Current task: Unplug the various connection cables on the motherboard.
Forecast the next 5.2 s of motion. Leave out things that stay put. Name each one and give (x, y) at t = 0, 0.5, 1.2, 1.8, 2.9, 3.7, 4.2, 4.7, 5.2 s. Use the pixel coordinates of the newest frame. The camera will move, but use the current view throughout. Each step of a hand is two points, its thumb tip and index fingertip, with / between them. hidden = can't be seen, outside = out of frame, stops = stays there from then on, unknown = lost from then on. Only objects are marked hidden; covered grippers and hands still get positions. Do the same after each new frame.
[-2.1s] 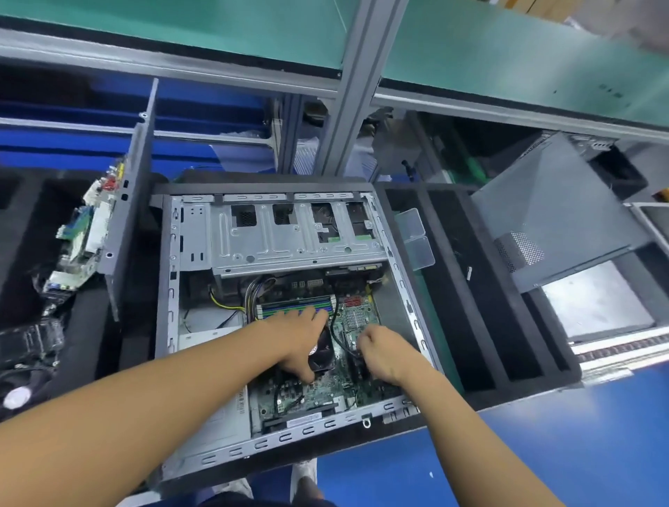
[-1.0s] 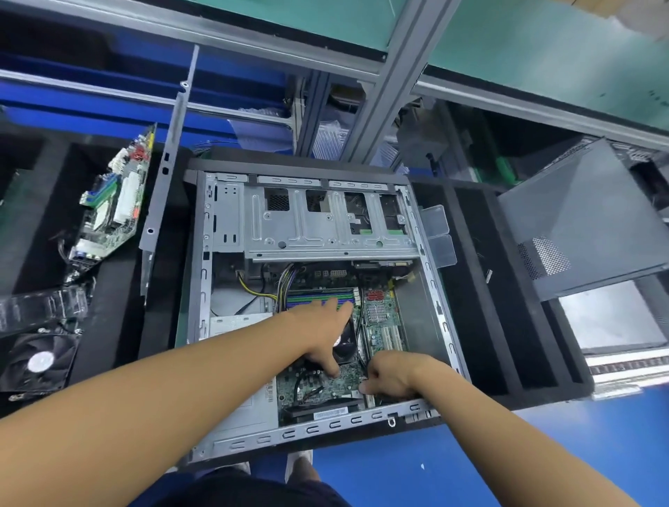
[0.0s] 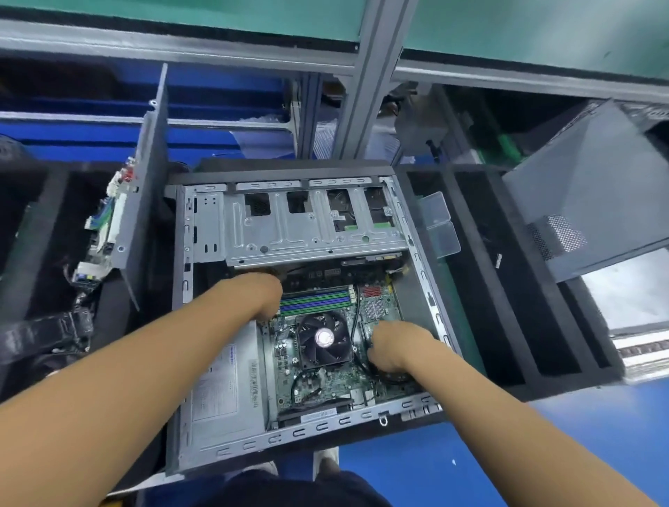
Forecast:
multicolored power cable bundle: (254, 287) (259, 278) (254, 289) (224, 275) (208, 278) (208, 277) (207, 293) stops
left hand: (252, 303)/(255, 310) (256, 307)/(270, 301) (257, 312)/(253, 322) (260, 312)/(252, 322) (249, 316)/(255, 320) (264, 310)/(268, 317) (350, 295)/(354, 297) (368, 284)/(375, 288) (391, 274)/(376, 282)
right hand: (378, 348)/(384, 351) (342, 291)/(350, 305) (269, 290)/(274, 285) (272, 280)/(273, 269) (285, 317)/(282, 320) (295, 344)/(290, 354) (357, 302)/(354, 304) (370, 342)/(372, 346) (366, 347)/(370, 348)

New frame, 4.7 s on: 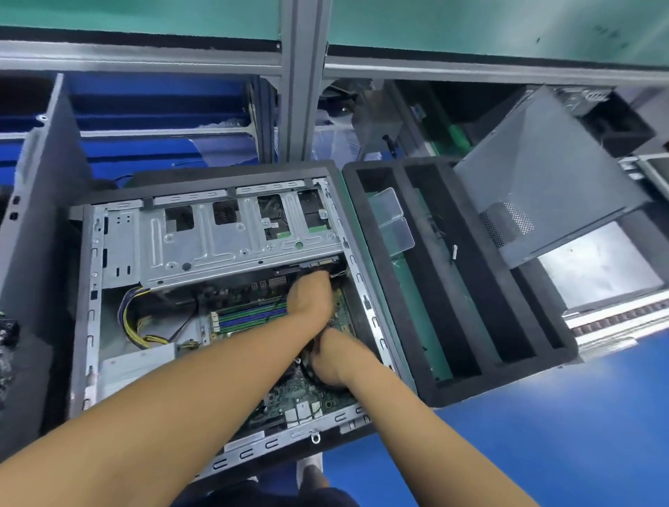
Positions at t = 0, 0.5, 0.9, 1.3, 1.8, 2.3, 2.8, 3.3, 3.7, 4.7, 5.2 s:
black cable with yellow connector: (307, 366) (305, 358) (304, 357) (303, 354) (302, 361) (301, 357) (300, 352) (299, 351) (299, 365) hidden hidden
black SATA data cable: hidden hidden hidden (307, 273) (286, 272) (276, 276) (271, 280) (266, 282) (292, 287) (275, 281) (275, 281)
left hand: (314, 290)/(322, 293) (338, 277)/(325, 287) (318, 289)/(325, 290) (325, 280)/(321, 291) (305, 277)/(291, 287) (295, 275)/(306, 279) (287, 276)/(309, 276) (316, 275)/(309, 290) (304, 296)/(287, 307) unknown
right hand: (315, 351)/(320, 354) (311, 357)/(319, 356) (313, 354)/(320, 354) (311, 353)/(320, 352) (313, 358)/(319, 356) (310, 357)/(317, 352) (309, 357)/(315, 353) (307, 362)/(315, 356) (330, 332)/(309, 338) (349, 306)/(334, 321) (342, 295)/(326, 306)

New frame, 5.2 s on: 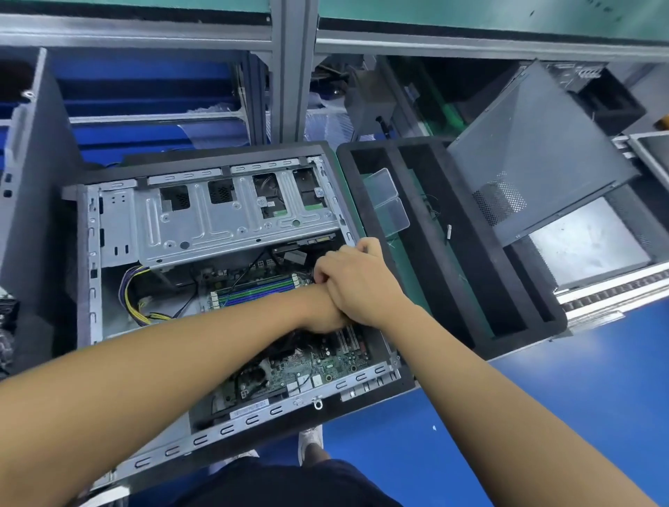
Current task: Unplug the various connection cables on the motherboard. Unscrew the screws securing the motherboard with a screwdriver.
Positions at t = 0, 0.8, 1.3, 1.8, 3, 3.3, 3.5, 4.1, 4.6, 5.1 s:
yellow and black screwdriver: hidden hidden hidden hidden outside outside outside outside outside (26, 431)
black cable with yellow connector: hidden (297, 311) (312, 313) (304, 328) hidden hidden hidden hidden hidden hidden
right hand: (340, 271)/(324, 282) (309, 289)/(308, 289) (322, 331)/(331, 347) (336, 284)/(326, 294) (101, 436)/(78, 448) outside outside outside outside (1, 428)/(12, 424)

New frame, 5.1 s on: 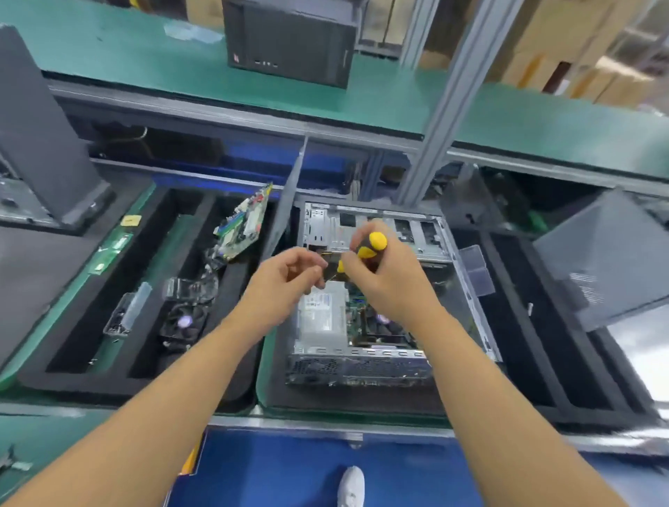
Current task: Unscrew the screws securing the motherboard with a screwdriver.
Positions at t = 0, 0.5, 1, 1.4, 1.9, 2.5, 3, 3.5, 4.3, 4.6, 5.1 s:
yellow and black screwdriver: (355, 257) (412, 289) (419, 310) (426, 316) (446, 328) (439, 341) (437, 342) (434, 342) (445, 338) stops
left hand: (318, 271)/(327, 270) (372, 302)/(377, 304) (398, 337)/(401, 317) (401, 333)/(410, 320) (415, 353)/(425, 341) (417, 345)/(415, 347) (417, 359)/(409, 355) (425, 358)/(415, 348) (439, 363)/(433, 351) (437, 356)/(441, 350) (438, 364)/(436, 350)
right hand: (344, 255)/(351, 253) (403, 285)/(406, 286) (414, 308)/(417, 310) (416, 313)/(424, 315) (442, 321)/(443, 325) (436, 334)/(439, 335) (435, 336)/(437, 336) (427, 327)/(440, 335) (436, 323)/(467, 335) (452, 339)/(449, 333) (438, 327)/(452, 328)

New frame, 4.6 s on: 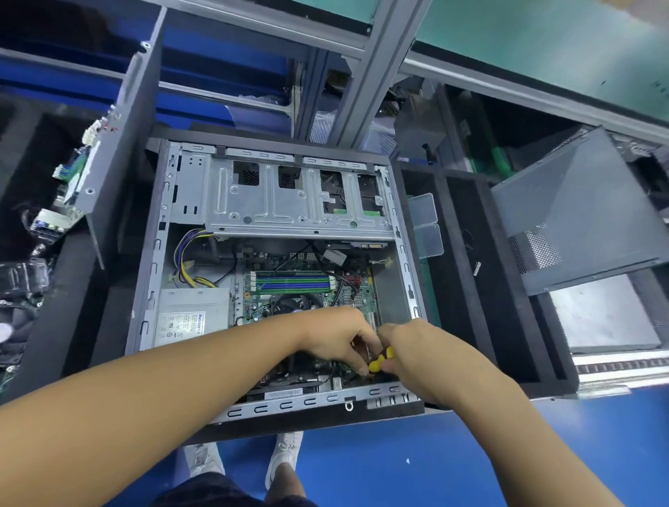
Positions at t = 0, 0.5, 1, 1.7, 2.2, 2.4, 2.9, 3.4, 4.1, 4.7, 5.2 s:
right hand: (387, 359)/(384, 348) (369, 349)/(386, 354) (368, 346)/(395, 355) (378, 355)/(379, 349) (368, 349)/(377, 346) (378, 358)/(365, 350) (388, 356)/(377, 351) (379, 356)/(374, 351) (361, 347)/(375, 339) (367, 332)/(391, 338) (363, 336)/(389, 338)

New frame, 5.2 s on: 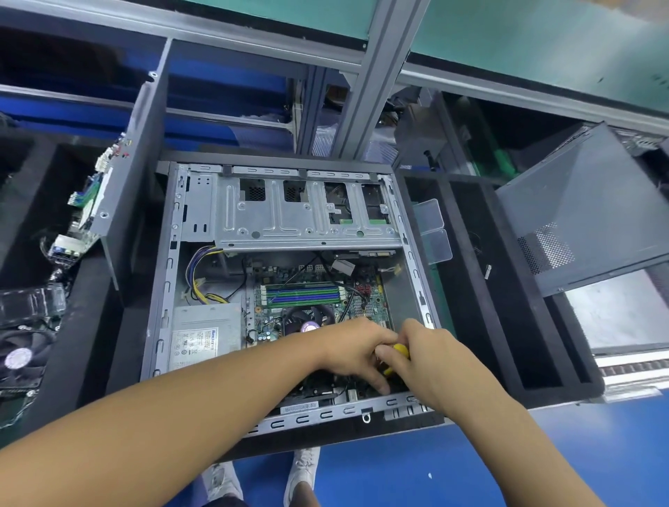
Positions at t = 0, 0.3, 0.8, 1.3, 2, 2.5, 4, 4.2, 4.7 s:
yellow and black screwdriver: (391, 363) (393, 365) (396, 358) (421, 326) (471, 285) (589, 316) (430, 340) (417, 357) (401, 365)
black cable with yellow connector: hidden hidden (381, 377) (381, 377) (381, 377) hidden (389, 371) (393, 310) (394, 305)
left hand: (389, 391)/(390, 361) (385, 384)/(376, 366) (360, 361)/(358, 365) (364, 376)/(372, 357) (393, 293)/(392, 303) (493, 310)/(496, 318) (384, 386)/(378, 372) (393, 327)/(375, 320) (396, 355)/(384, 350)
right hand: (377, 345)/(402, 346) (390, 361)/(386, 350) (401, 338)/(398, 338) (433, 309)/(435, 311) (493, 270)/(501, 279) (607, 308)/(610, 313) (429, 304)/(442, 312) (405, 332)/(418, 335) (389, 354)/(397, 348)

